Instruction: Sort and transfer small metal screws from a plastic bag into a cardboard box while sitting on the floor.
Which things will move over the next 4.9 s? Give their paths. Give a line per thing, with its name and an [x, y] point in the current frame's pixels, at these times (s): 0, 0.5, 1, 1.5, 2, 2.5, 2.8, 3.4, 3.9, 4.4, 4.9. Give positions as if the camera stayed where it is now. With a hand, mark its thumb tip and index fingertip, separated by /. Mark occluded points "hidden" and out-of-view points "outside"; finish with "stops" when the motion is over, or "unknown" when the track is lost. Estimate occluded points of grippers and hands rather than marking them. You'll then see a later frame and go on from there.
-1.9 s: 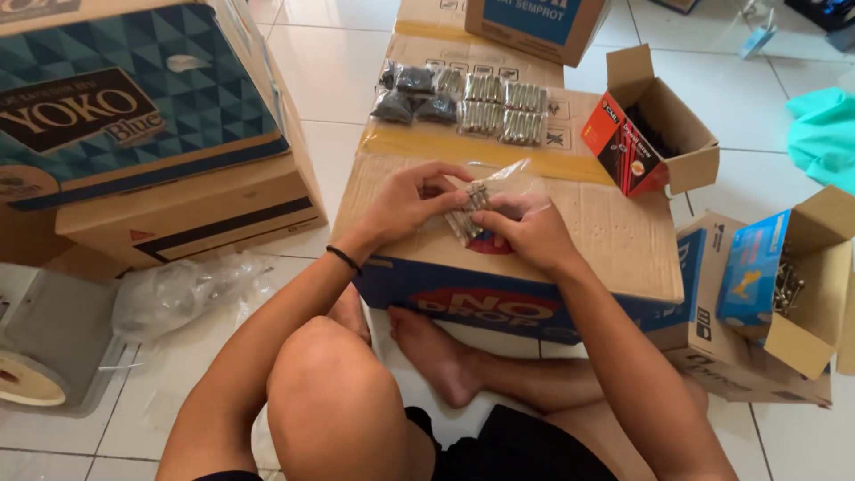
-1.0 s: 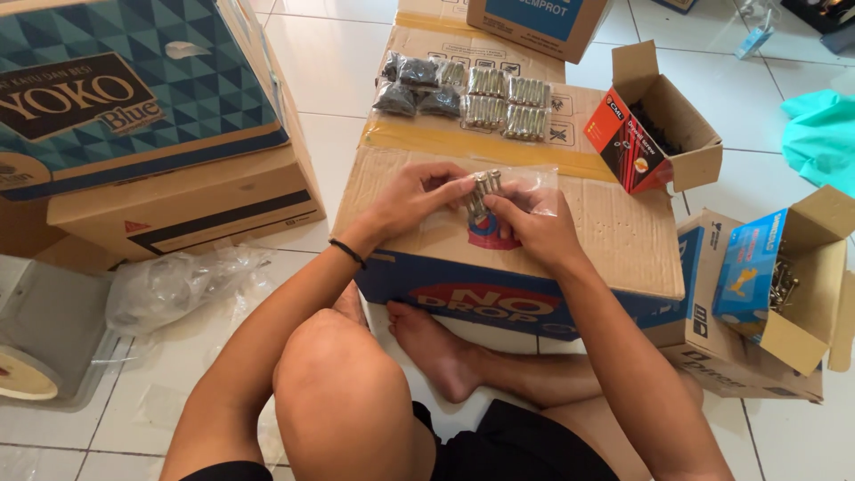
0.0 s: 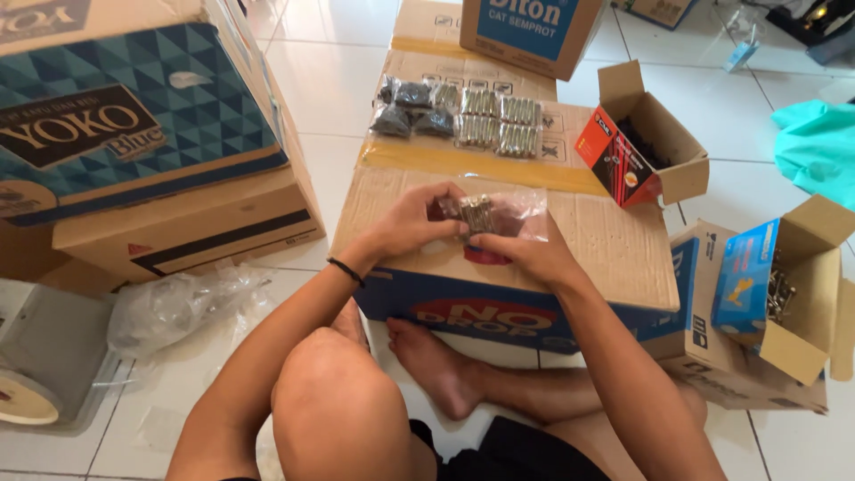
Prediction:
left hand: [468, 231]/[468, 210] [465, 230]/[467, 216] [461, 221]/[464, 195] [458, 192]/[463, 197] [464, 208]/[465, 197] [465, 220]/[469, 182] [464, 220]/[467, 195] [461, 213]/[461, 192] [458, 216]/[460, 193] [466, 219]/[465, 206] [469, 221]/[468, 205]
right hand: [467, 246]/[469, 209] [465, 242]/[466, 219] [473, 232]/[477, 207] [486, 213]/[484, 205] [473, 230]/[477, 208] [473, 226]/[476, 208] [480, 223]/[481, 211] [478, 219]/[476, 209] [464, 229]/[467, 214] [466, 232]/[468, 223] [472, 226]/[475, 219]

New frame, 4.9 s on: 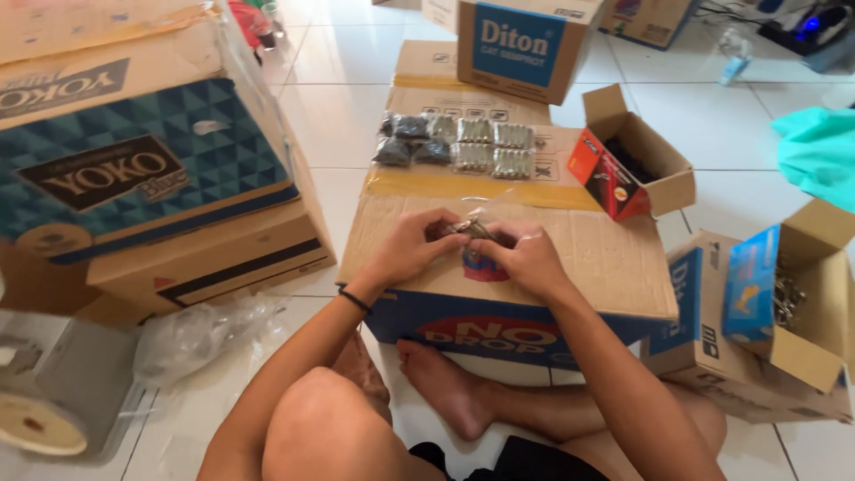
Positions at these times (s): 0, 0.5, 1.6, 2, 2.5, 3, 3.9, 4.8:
clear plastic bag of silver screws: [472, 232] [473, 233] [477, 234] [474, 240] [463, 254] [469, 245] [467, 244] [456, 261]

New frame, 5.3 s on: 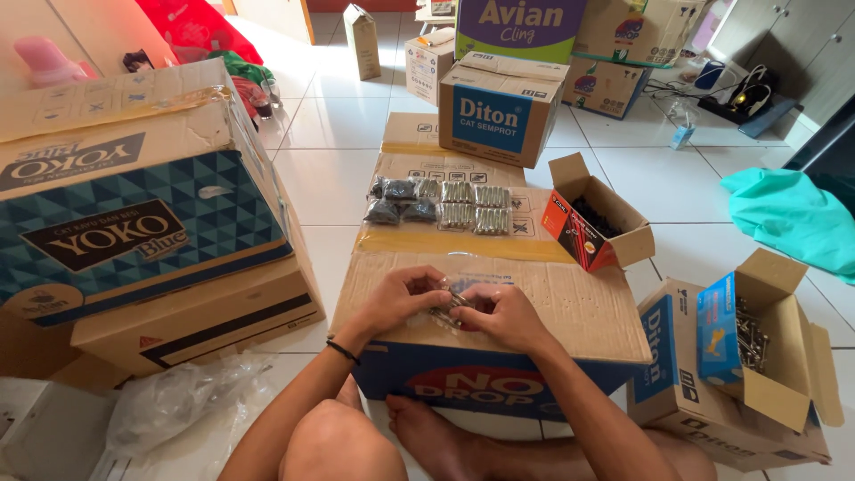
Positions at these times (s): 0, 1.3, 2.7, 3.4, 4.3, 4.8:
long silver screw: hidden hidden [654, 295] [479, 258] [481, 250] [531, 268]
left hand: [450, 299]/[449, 285] [444, 288]/[451, 275] [446, 298]/[456, 274] [447, 303]/[455, 270] stops
right hand: [454, 315]/[454, 308] [749, 345]/[751, 336] [654, 283]/[657, 272] [462, 266]/[465, 253] [474, 254]/[473, 257] [528, 261]/[526, 248]

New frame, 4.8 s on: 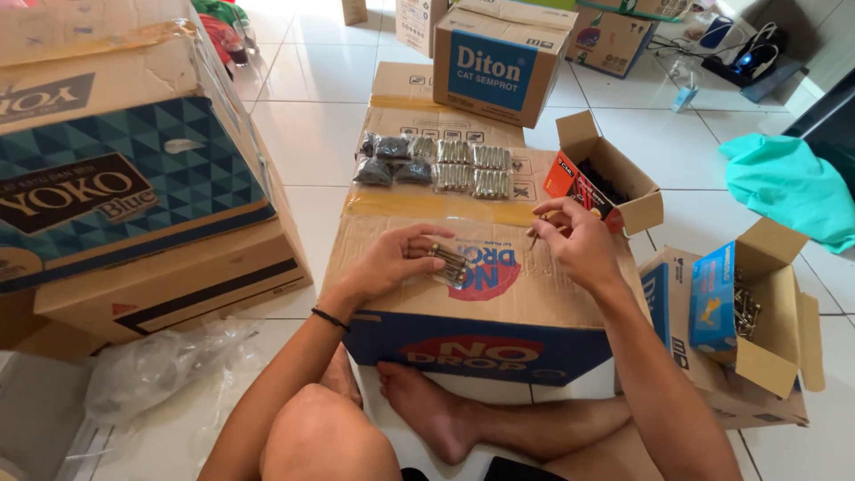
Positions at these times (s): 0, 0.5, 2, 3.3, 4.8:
long silver screw: [536, 234] [534, 237] [506, 188] [478, 195] [453, 216]
left hand: [444, 268]/[453, 232] [445, 269]/[453, 231] [439, 262]/[442, 224] [443, 263]/[442, 214] [442, 261]/[446, 218]
right hand: [533, 227]/[531, 213] [528, 235]/[537, 227] [508, 182]/[504, 171] [479, 191]/[479, 195] [461, 215]/[460, 209]

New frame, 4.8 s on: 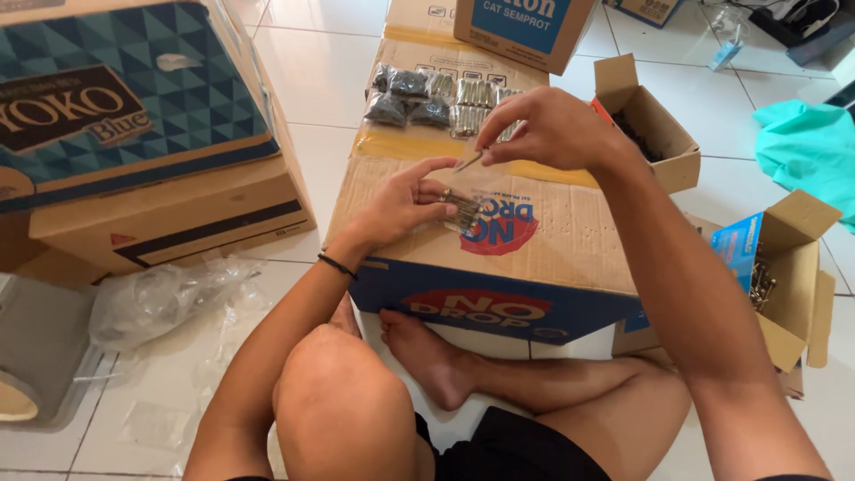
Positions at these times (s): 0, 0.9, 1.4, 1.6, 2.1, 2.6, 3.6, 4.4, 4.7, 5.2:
long silver screw: [470, 162] [460, 187] [457, 193] [455, 196] [455, 198] [456, 193] hidden hidden hidden hidden
left hand: [454, 210]/[460, 165] [452, 211]/[458, 156] [452, 208]/[457, 161] [452, 210]/[457, 163] [453, 211]/[458, 169] [462, 209]/[467, 175] [455, 195]/[457, 171] [455, 202]/[459, 187] stops
right hand: [480, 161]/[478, 155] [488, 162]/[482, 179] [473, 205]/[467, 186] [470, 190]/[466, 190] [468, 199]/[472, 200] [465, 204]/[474, 198] [471, 180]/[472, 190] [488, 224]/[475, 203] [486, 221]/[479, 211] [480, 178]/[475, 164]

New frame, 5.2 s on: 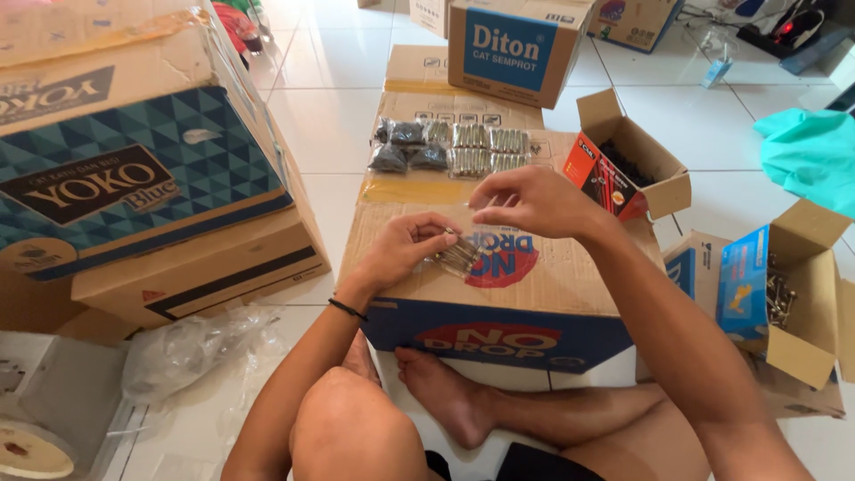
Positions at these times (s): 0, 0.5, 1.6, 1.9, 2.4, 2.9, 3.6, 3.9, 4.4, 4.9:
long silver screw: hidden hidden hidden hidden hidden [774, 276] [776, 277] [777, 277] [798, 280] [746, 207]
right hand: [477, 217]/[472, 204] [778, 251]/[769, 243] [714, 405]/[767, 311] [762, 293]/[759, 280] [757, 281]/[764, 287] [772, 278]/[773, 281] [775, 279]/[777, 279] [774, 278]/[779, 280] [796, 271]/[804, 271] [751, 200]/[760, 187]

